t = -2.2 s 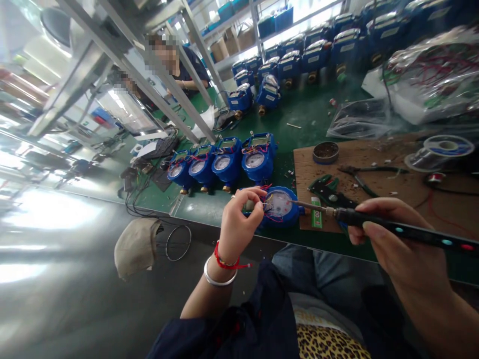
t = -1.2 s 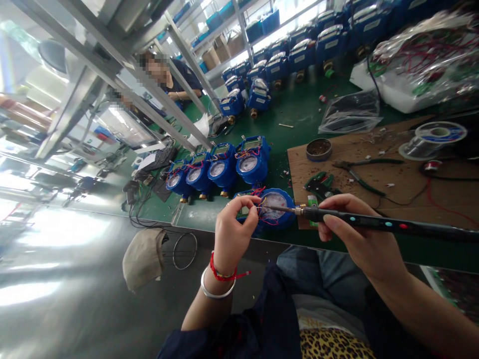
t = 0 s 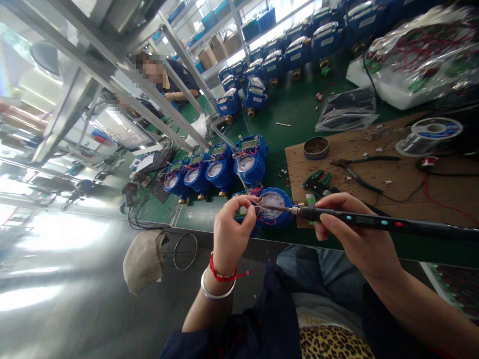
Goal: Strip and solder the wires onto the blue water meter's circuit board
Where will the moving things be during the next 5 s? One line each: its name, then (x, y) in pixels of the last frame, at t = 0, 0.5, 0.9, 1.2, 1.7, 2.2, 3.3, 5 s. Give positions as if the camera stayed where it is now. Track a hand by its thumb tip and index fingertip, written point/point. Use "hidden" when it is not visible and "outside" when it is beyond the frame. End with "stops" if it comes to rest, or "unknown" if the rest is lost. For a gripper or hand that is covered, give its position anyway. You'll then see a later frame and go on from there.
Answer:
black soldering iron: (363, 219) (370, 221) (370, 222) (373, 224) (372, 223) (370, 224) outside hidden
left hand: (252, 207)/(256, 209) (252, 208)/(256, 210) (252, 208)/(256, 211) (252, 212)/(256, 216) (253, 223)/(257, 224) (254, 225)/(258, 226) (252, 219)/(254, 220) (253, 210)/(257, 201)
right hand: (318, 215)/(317, 210) (328, 215)/(327, 206) (330, 215)/(330, 205) (334, 216)/(333, 204) (334, 215)/(334, 203) (335, 217)/(336, 207) outside unknown

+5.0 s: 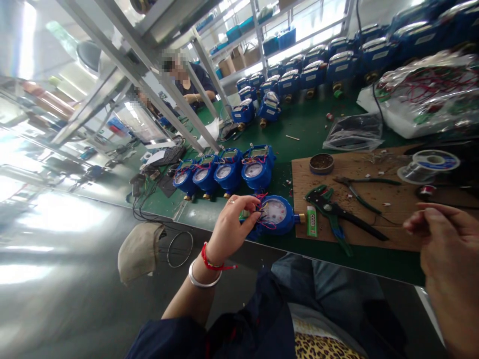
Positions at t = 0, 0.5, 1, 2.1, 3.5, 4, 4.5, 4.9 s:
green lighter: (311, 221) (311, 221) (311, 221) hidden (307, 218) (313, 222) (338, 253) (290, 253)
left hand: (257, 213)/(262, 205) (262, 212)/(262, 205) (224, 241)/(227, 234) (227, 238)/(222, 228) (248, 219)/(247, 208) (230, 233)/(231, 222) (230, 236)/(232, 223) (233, 235)/(235, 222)

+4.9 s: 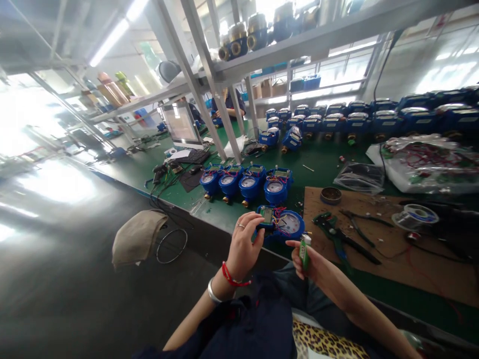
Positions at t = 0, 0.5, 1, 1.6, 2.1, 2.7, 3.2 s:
green lighter: (305, 253) (294, 248) (286, 244) (290, 246) (285, 238) (284, 235) (284, 234)
left hand: (262, 231)/(267, 221) (274, 222)/(278, 217) (272, 223)/(276, 223) stops
right hand: (306, 248)/(291, 248) (288, 250)/(285, 247) (294, 231)/(279, 245) (292, 240)/(283, 246) (287, 225)/(281, 239) (285, 229)/(283, 240) (284, 230)/(282, 238)

